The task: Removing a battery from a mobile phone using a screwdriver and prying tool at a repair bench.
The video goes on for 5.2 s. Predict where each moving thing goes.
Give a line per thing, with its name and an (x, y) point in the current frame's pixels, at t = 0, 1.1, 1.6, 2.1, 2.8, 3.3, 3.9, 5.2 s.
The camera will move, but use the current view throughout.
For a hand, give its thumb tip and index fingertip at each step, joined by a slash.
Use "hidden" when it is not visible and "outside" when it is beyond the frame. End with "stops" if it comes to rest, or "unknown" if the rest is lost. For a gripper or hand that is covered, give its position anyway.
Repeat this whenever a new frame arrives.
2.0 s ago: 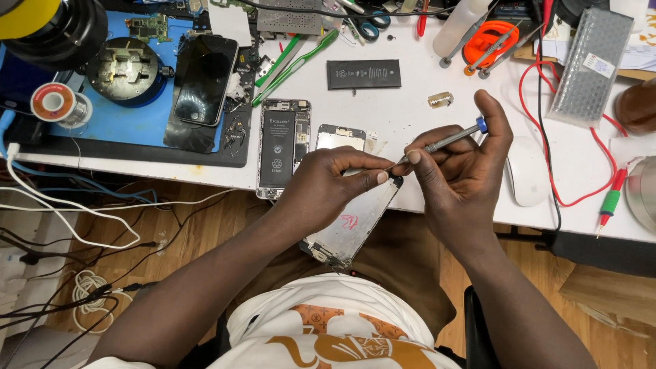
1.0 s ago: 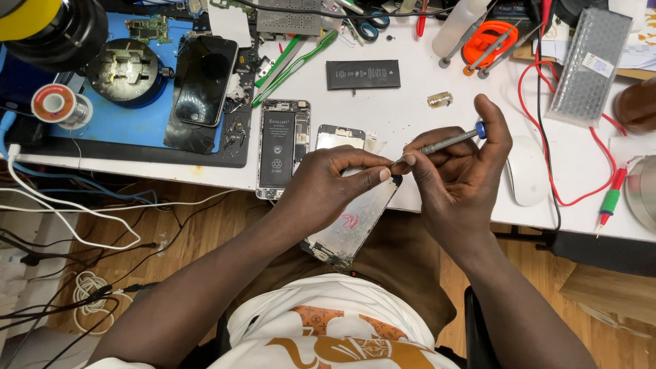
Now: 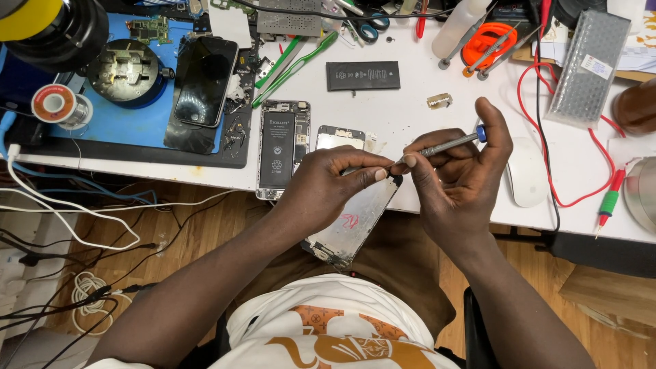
precision screwdriver with blue cap: (443, 147) (428, 156) (420, 160) (431, 153) (431, 141) (430, 141) (423, 152) (419, 172)
phone display assembly with red mark on its metal back: (354, 221) (354, 222) (353, 223) (356, 223) (357, 222) (357, 222) (354, 223) (342, 197)
left hand: (386, 173)/(397, 168) (382, 179)/(380, 140) (378, 183)/(380, 143) (376, 177)/(379, 148) (368, 173)/(379, 153) (368, 174)/(381, 155) (367, 173)/(377, 156) (353, 157)/(355, 126)
right hand: (409, 157)/(478, 104) (398, 165)/(461, 119) (393, 168)/(445, 128) (403, 163)/(468, 114) (409, 153)/(462, 97) (406, 153)/(459, 98) (397, 167)/(442, 117) (414, 169)/(402, 155)

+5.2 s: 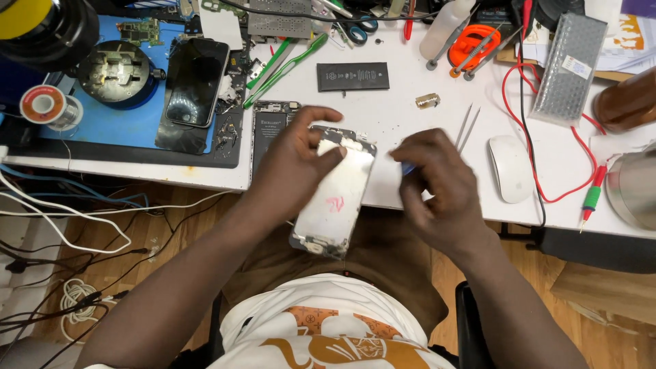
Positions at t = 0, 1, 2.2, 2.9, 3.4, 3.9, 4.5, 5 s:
precision screwdriver with blue cap: (409, 168) hidden (447, 128) (461, 153) stops
phone display assembly with red mark on its metal back: (334, 195) outside hidden outside stops
black Excellent phone battery: (268, 133) (268, 133) (268, 133) (268, 133) (268, 133) (268, 133) (245, 139) (290, 156)
left hand: (345, 154)/(346, 124) (298, 162)/(297, 171) (255, 150)/(256, 137) (288, 166)/(285, 164) (292, 164)/(291, 154) (267, 195)/(266, 116) (264, 191)/(266, 127) (267, 192)/(287, 146)
right hand: (404, 165)/(391, 151) (346, 6)/outside (466, 150)/(449, 125) (390, 170)/(384, 162) (388, 173)/(381, 165) (318, 217)/(322, 200) (277, 203)/(290, 190) (284, 206)/(298, 193)

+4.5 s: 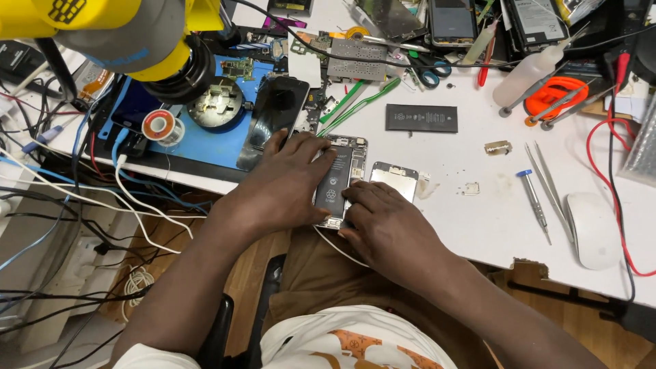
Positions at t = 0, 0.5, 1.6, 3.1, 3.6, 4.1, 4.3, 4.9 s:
black Excellent phone battery: (334, 179) (353, 198) (328, 179) (453, 242) (463, 216) (465, 215) (469, 217) (490, 216)
left hand: (326, 217)/(335, 158) (329, 220)/(352, 178) (336, 163)/(333, 152) (409, 264)/(401, 281) (19, 160)/outside outside unknown
right hand: (338, 232)/(351, 220) (344, 235)/(358, 224) (348, 234)/(359, 229) (440, 234)/(432, 238) (461, 207)/(449, 203) (457, 206)/(456, 223) (458, 209)/(455, 221) (462, 203)/(457, 211)

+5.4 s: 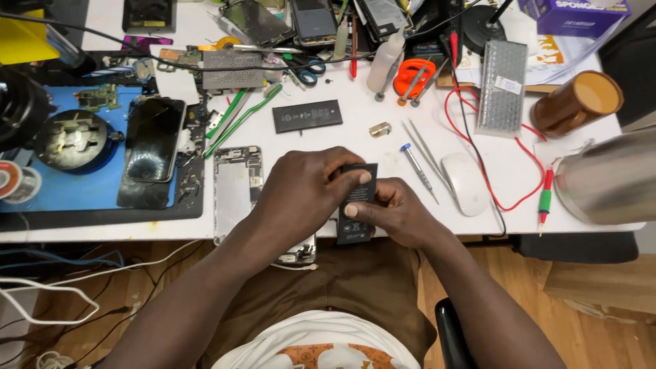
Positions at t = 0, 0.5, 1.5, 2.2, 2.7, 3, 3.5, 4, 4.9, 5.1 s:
black Excellent phone battery: (357, 203) (353, 210) (379, 220) (373, 208) (399, 180) (451, 180) (462, 234) (427, 258) (428, 181) (399, 190)
left hand: (362, 173)/(366, 163) (363, 179)/(363, 180) (384, 220)/(396, 201) (395, 260)/(381, 240) (323, 231)/(316, 232) (348, 223)/(343, 226) (383, 233)/(366, 235) (382, 230)/(361, 233) (389, 244)/(376, 241) (369, 197)/(366, 185)
right hand: (348, 208)/(347, 210) (345, 218)/(345, 222) (356, 200)/(355, 200) (354, 205)/(353, 193) (391, 204)/(379, 204) (409, 209)/(411, 193) (391, 213)/(418, 210) (386, 217)/(398, 216) (377, 202)/(391, 184) (365, 211)/(362, 198)

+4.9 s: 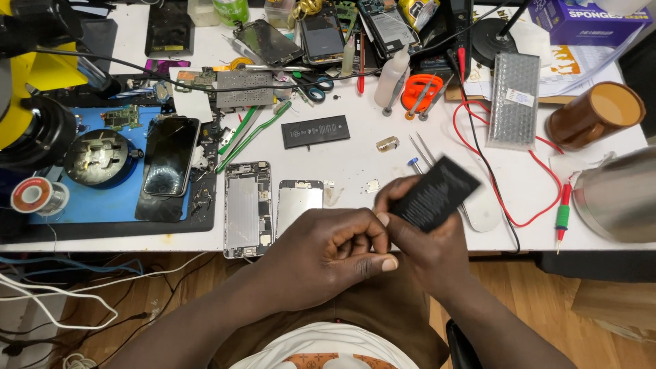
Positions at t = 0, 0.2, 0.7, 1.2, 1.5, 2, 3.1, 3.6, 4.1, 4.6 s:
black Excellent phone battery: (433, 198) (404, 207) (358, 212) (361, 218) (359, 227) (359, 233) (339, 224) (346, 220) (343, 238) (345, 232)
left hand: (392, 261)/(379, 258) (371, 215)/(369, 202) (337, 183)/(342, 178) (353, 216)/(357, 223) (348, 217)/(347, 239) (344, 225)/(353, 243) (338, 185)/(332, 220) (345, 196)/(352, 180) (328, 189)/(358, 173) (301, 182)/(356, 149)
right hand: (382, 219)/(396, 200) (369, 227)/(367, 215) (361, 230)/(346, 221) (367, 234)/(356, 232) (361, 243)/(350, 236) (360, 253)/(352, 245) (343, 251)/(338, 256) (348, 247)/(343, 254) (367, 317)/(337, 263) (373, 294)/(341, 287)

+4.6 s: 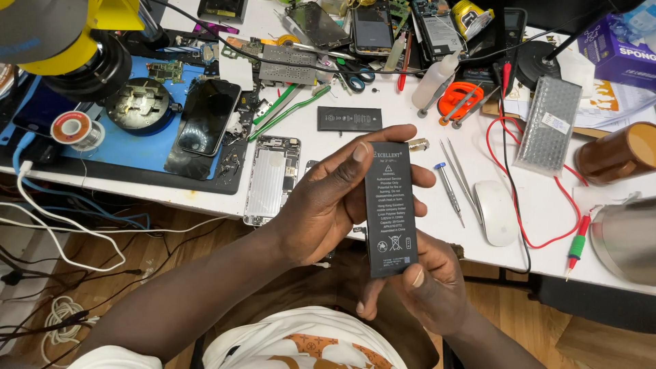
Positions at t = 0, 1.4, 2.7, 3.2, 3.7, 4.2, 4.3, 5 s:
black Excellent phone battery: (391, 209) (418, 204) (418, 210) (419, 208) (415, 190) (450, 205) (455, 211) (455, 212)
left hand: (364, 151)/(412, 134) (400, 247)/(424, 124) (402, 250)/(429, 132) (403, 246)/(427, 130) (389, 223)/(408, 121) (407, 242)/(419, 217) (410, 249)/(421, 227) (411, 244)/(419, 234)
right hand: (410, 271)/(371, 263) (422, 245)/(391, 255) (420, 252)/(392, 266) (421, 250)/(394, 262) (417, 230)/(389, 236) (438, 264)/(412, 247) (443, 274)/(418, 259) (445, 274)/(412, 260)

